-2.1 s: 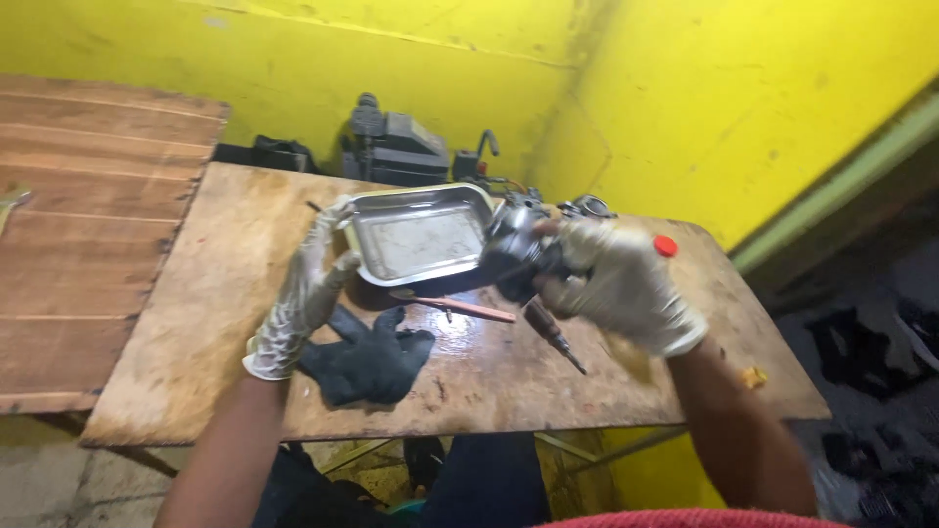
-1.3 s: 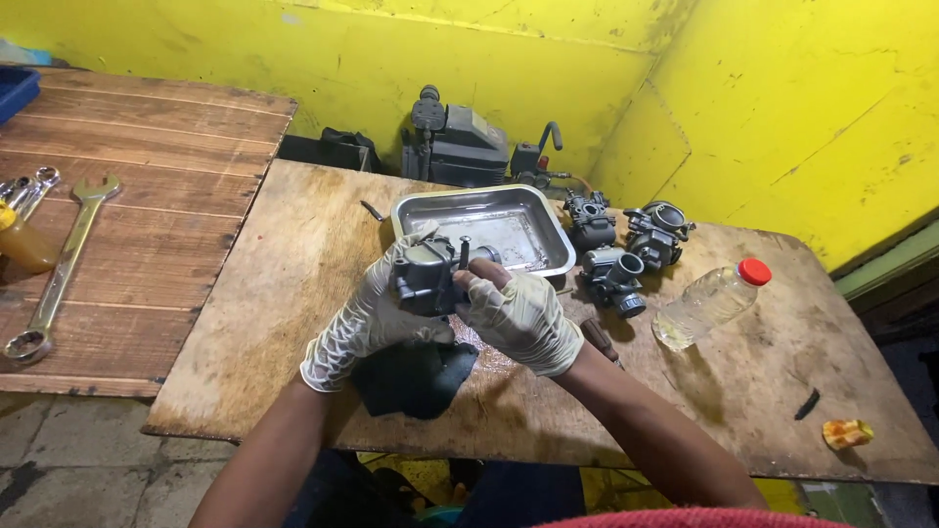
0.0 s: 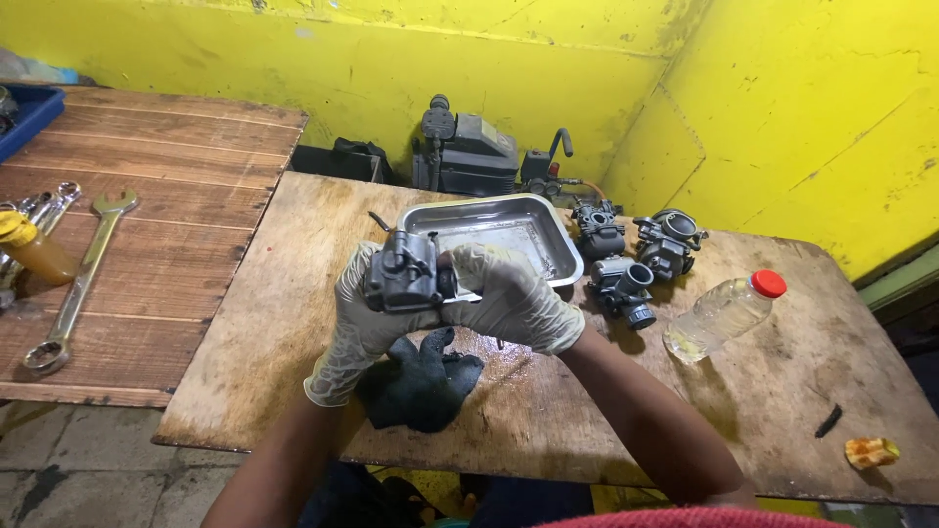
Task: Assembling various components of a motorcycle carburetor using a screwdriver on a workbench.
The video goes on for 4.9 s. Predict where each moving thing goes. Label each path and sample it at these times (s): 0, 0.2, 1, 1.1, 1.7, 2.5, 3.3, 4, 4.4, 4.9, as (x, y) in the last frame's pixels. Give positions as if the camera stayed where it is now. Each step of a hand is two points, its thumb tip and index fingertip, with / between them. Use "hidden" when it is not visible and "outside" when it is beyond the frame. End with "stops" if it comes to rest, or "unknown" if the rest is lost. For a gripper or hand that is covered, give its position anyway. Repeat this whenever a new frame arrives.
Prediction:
silver carburetor with square float bowl: (408, 276) (410, 278) (444, 321) (443, 319) (437, 316) (438, 317) (440, 323) (442, 340) (439, 332) (439, 322)
blue and red screwdriver: hidden hidden hidden hidden (569, 274) (512, 232) (484, 244) (478, 271) (485, 264) (493, 252)
left hand: (445, 315)/(405, 250) (438, 319)/(414, 258) (446, 327)/(430, 317) (450, 339)/(452, 302) (457, 361)/(460, 295) (445, 278)/(453, 301) (450, 276)/(454, 298) (457, 283)/(458, 303) (460, 278)/(459, 298) (464, 279)/(461, 297)
right hand: (425, 315)/(419, 266) (425, 317)/(425, 272) (438, 359)/(459, 331) (436, 357)/(455, 334) (557, 208)/(533, 212) (536, 166)/(512, 159) (466, 212)/(458, 168) (461, 191)/(462, 247) (483, 196)/(451, 232) (470, 231)/(470, 172)

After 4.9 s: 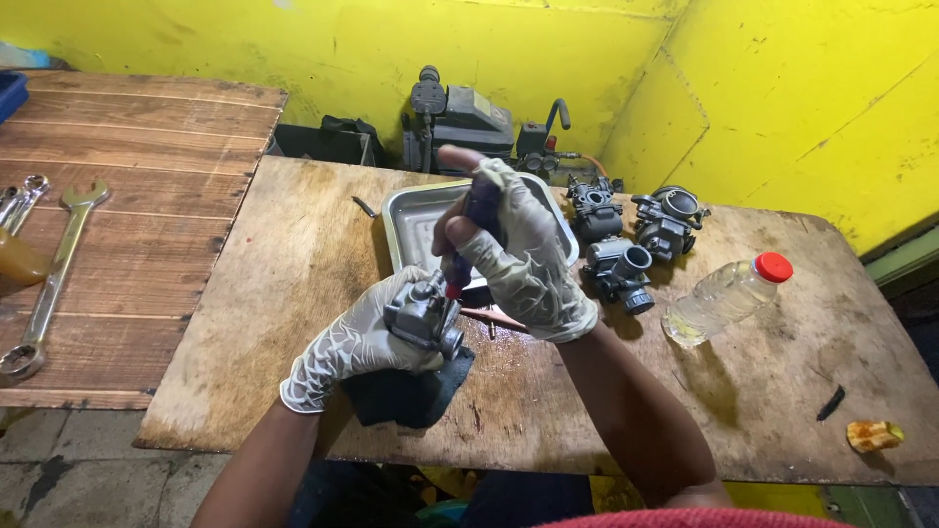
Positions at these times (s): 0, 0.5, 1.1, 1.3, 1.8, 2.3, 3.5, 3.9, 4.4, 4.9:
blue and red screwdriver: (465, 252) (505, 273) (505, 319) stops
dark grey carburetor: (593, 208) (593, 208) (593, 208) (593, 208) (593, 208) (593, 206) (616, 165) (813, 142) (854, 300) (806, 295)
left hand: (448, 270)/(445, 290) (446, 278)/(438, 297) (443, 279)/(435, 296) (443, 281)/(441, 299) (442, 276)/(433, 295) (442, 277)/(445, 301) (440, 280)/(444, 302) (444, 286)/(446, 302) (425, 274)/(445, 280) (426, 271)/(449, 279)
right hand: (442, 226)/(443, 157) (478, 249)/(484, 206) (476, 274)/(484, 262) (474, 281)/(481, 259) (485, 278)/(492, 233) (584, 191)/(579, 185) (651, 139)/(647, 137) (873, 128)/(872, 129) (885, 267)/(893, 276) (813, 257)/(812, 256)

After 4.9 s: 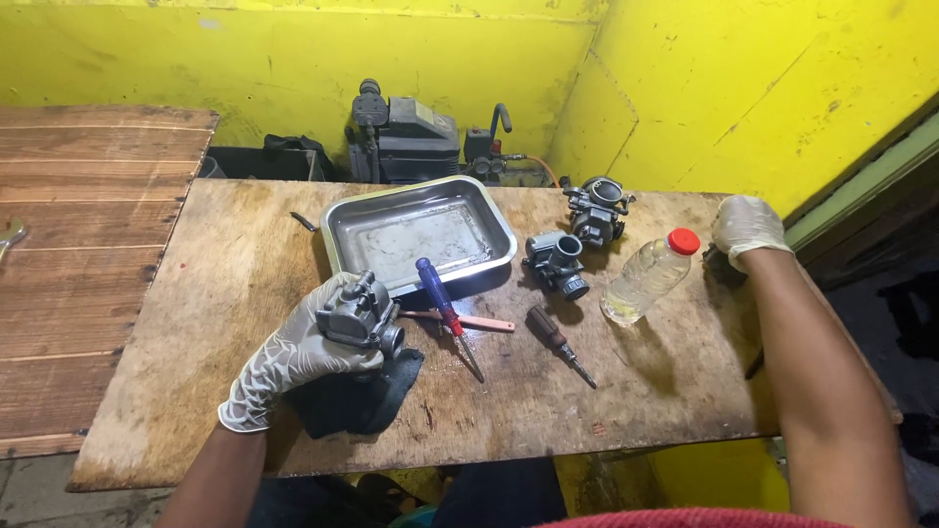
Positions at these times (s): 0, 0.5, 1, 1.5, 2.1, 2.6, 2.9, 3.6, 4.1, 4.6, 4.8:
clear plastic bottle with red cap: (648, 277) (648, 277) (591, 360) (617, 370) (632, 336) (560, 226) (532, 167) (288, 222) (287, 244) stops
left hand: (359, 275)/(383, 280) (364, 277)/(377, 281) (372, 276)/(378, 296) (368, 276)/(374, 300) (366, 284)/(377, 300) (369, 285)/(374, 297) (373, 282)/(378, 303) (367, 342)/(372, 293) (366, 285)/(376, 298) (368, 286)/(366, 305) (375, 281)/(378, 303)
right hand: (726, 228)/(726, 227) (740, 196)/(741, 219) (585, 289)/(598, 274) (612, 302)/(607, 293) (594, 362)/(612, 300) (535, 234)/(574, 193) (507, 166)/(548, 139) (272, 243)/(295, 193) (272, 267)/(282, 214) (391, 224)/(396, 187) (536, 253)/(559, 251)

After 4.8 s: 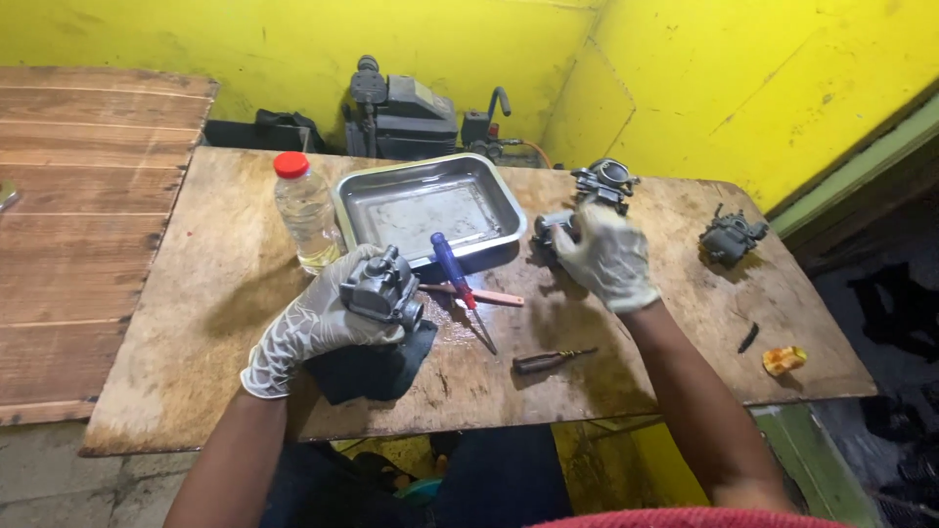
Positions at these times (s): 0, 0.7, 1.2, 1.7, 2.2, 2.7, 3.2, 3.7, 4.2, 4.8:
silver carburetor with ribbed round cap: (558, 238) (599, 270) (681, 259) (699, 259) (691, 262) stops
large carburetor with wide round opening: (603, 189) (603, 189) (603, 189) (603, 189) (603, 189) (603, 189) (603, 189) (605, 188) (541, 190) (542, 185)
left hand: (398, 253)/(401, 275) (401, 250)/(400, 274) (397, 251)/(402, 270) (393, 247)/(397, 268) (411, 318)/(407, 265) (400, 265)/(405, 272) (400, 276)/(412, 266) (389, 264)/(393, 263) (393, 253)/(398, 268) (401, 258)/(399, 269)
right hand: (546, 232)/(569, 230) (599, 295)/(612, 296) (709, 270)/(682, 282) (736, 280)/(703, 280) (718, 275)/(697, 291) (729, 280)/(717, 292) (609, 221)/(637, 220) (576, 197)/(605, 203) (525, 209)/(542, 208) (481, 244)/(493, 221)

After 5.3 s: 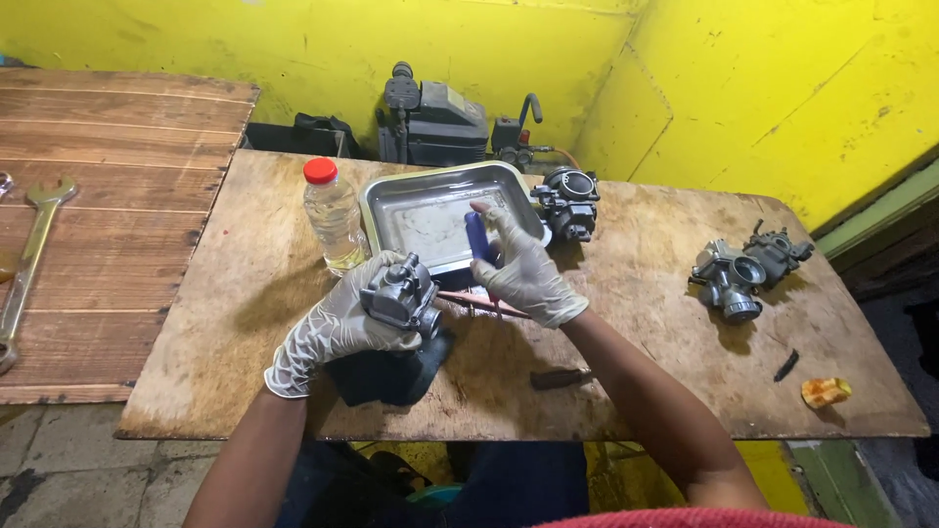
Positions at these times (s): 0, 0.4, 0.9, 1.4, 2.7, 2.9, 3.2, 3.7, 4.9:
silver carburetor with square float bowl: (401, 295) (399, 292) (409, 300) (424, 293) (423, 263) (428, 262) (436, 262) (435, 257) (433, 272)
blue and red screwdriver: (483, 261) (471, 204) (445, 198) (451, 193) (464, 190) (470, 192) (481, 189) (505, 180) (504, 179)
left hand: (412, 257)/(418, 280) (411, 248)/(412, 272) (424, 280)/(421, 289) (448, 334)/(449, 288) (429, 224)/(434, 242) (438, 220)/(444, 235) (443, 199)/(450, 221) (446, 213)/(445, 231) (446, 275)/(436, 258)
right hand: (472, 267)/(468, 206) (457, 201)/(472, 116) (437, 221)/(470, 131) (438, 223)/(469, 134) (451, 214)/(486, 134) (445, 218)/(481, 146) (454, 199)/(481, 134) (499, 178)/(492, 175) (471, 165)/(481, 176)

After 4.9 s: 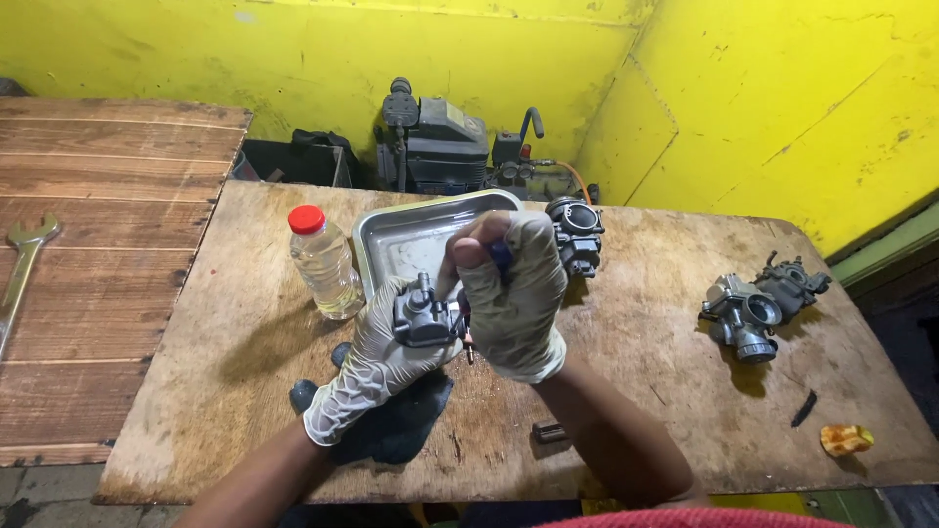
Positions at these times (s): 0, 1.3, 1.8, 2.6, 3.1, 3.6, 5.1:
blue and red screwdriver: (493, 267) (479, 261) (469, 257) (467, 235) (461, 246) (475, 251) (468, 251)
left hand: (439, 319)/(429, 299) (435, 268)/(436, 272) (420, 268)/(427, 285) (416, 274)/(423, 284) (414, 278)/(409, 296) stops
right hand: (458, 240)/(470, 246) (500, 223)/(467, 251) (482, 227)/(478, 231) (476, 212)/(462, 191) (467, 233)/(455, 188) (543, 168)/(463, 166) (476, 241)/(474, 211)

